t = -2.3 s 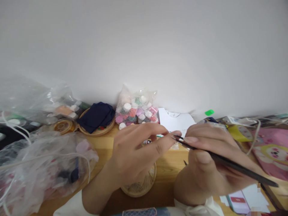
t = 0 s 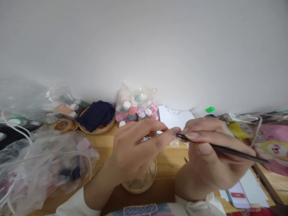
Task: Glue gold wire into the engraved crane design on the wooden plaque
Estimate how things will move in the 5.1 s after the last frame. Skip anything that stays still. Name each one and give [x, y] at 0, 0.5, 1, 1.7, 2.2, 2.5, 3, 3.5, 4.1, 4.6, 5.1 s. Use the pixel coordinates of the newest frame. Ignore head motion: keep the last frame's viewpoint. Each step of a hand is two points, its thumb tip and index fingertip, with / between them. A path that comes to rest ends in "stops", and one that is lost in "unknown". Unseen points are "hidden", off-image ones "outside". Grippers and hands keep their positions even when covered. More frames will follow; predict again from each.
black tweezers: [220, 149] [232, 150] [224, 148] [222, 145] [228, 147] [229, 152] [233, 155] [179, 151] [165, 150] [153, 149] [154, 150]
left hand: [164, 135]/[176, 136] [162, 134]/[178, 133] [163, 135]/[178, 134] [172, 134]/[174, 138] [164, 135]/[179, 133] [162, 135]/[178, 132] [160, 133]/[175, 128] [135, 144]/[138, 142] [135, 152]/[137, 147] [132, 149]/[135, 145] [132, 150]/[136, 147]
right hand: [197, 140]/[191, 137] [208, 139]/[205, 137] [201, 141]/[198, 135] [200, 136]/[195, 135] [212, 146]/[203, 147] [212, 150]/[203, 151] [206, 144]/[202, 143] unknown

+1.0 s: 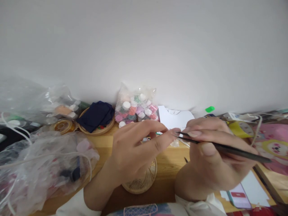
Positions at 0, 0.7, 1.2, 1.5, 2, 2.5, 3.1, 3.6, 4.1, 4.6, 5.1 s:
black tweezers: [222, 148] [221, 145] [226, 147] [227, 152] [231, 155] [179, 151] [165, 150] [153, 149] [154, 150] [160, 169] [174, 163]
left hand: [162, 136]/[177, 134] [170, 135]/[173, 138] [163, 136]/[178, 133] [161, 135]/[177, 132] [159, 133]/[173, 129] [135, 144]/[138, 142] [135, 152]/[137, 147] [132, 150]/[135, 145] [132, 150]/[135, 147] [144, 164]/[143, 164] [128, 169]/[125, 166]
right hand: [199, 141]/[197, 136] [198, 136]/[193, 135] [210, 146]/[202, 147] [210, 150]/[201, 151] [205, 144]/[200, 143] unknown

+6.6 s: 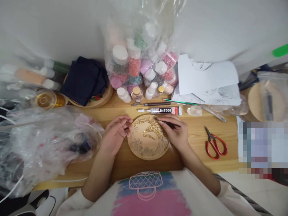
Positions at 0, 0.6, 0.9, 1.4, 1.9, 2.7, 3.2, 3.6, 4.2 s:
black tweezers: [168, 122] [173, 138] [180, 144] [182, 139] [178, 138] [179, 137] [179, 135] [177, 134] [195, 147]
left hand: [129, 122]/[129, 120] [149, 129]/[149, 129] [161, 134]/[154, 134] [113, 107]/[113, 110] [112, 106]/[112, 106] [115, 108]/[114, 108] [113, 109]/[114, 110] [104, 110]/[105, 104] outside/[107, 203]
right hand: [160, 121]/[157, 120] [160, 135]/[157, 134] [166, 140]/[163, 140] [170, 136]/[170, 136] [168, 136]/[167, 134] [169, 135]/[168, 133] [169, 134]/[166, 132] [168, 133]/[165, 130] [179, 146]/[178, 139]

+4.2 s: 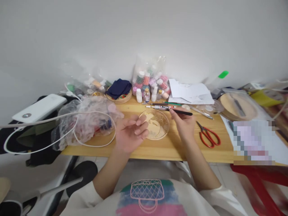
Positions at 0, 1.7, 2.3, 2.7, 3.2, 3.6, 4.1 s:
black tweezers: [180, 112] [196, 136] [190, 134] [190, 135] [189, 134] stops
left hand: [137, 121]/[129, 125] [128, 110]/[129, 108] [127, 110]/[128, 109] [129, 109]/[128, 111] [133, 106]/[131, 108] [133, 107]/[132, 107] [147, 108]/[150, 114]
right hand: [170, 111]/[170, 110] [186, 132]/[187, 131] [181, 131]/[182, 130] [181, 131]/[181, 130] stops

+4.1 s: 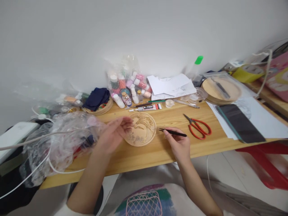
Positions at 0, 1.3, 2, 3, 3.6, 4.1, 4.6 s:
black tweezers: [173, 132] [175, 124] [183, 144] [216, 154] [210, 155] [208, 153] [213, 156]
left hand: [121, 116]/[130, 119] [123, 129]/[121, 138] [168, 165]/[165, 169] [178, 163]/[185, 160] [176, 170]/[183, 160] [174, 168]/[186, 166] [175, 166]/[182, 155]
right hand: [164, 131]/[164, 130] [175, 119]/[174, 124] [183, 145]/[168, 144] [203, 152]/[209, 146] [192, 146]/[195, 146] [192, 144]/[194, 145] [202, 151]/[198, 149]

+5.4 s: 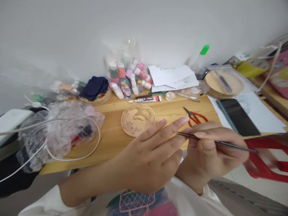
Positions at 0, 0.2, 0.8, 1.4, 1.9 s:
right hand: [200, 137]/[199, 135] [203, 135]/[201, 136] [207, 136]/[206, 133] [205, 134]/[200, 133] [211, 140]/[201, 140]

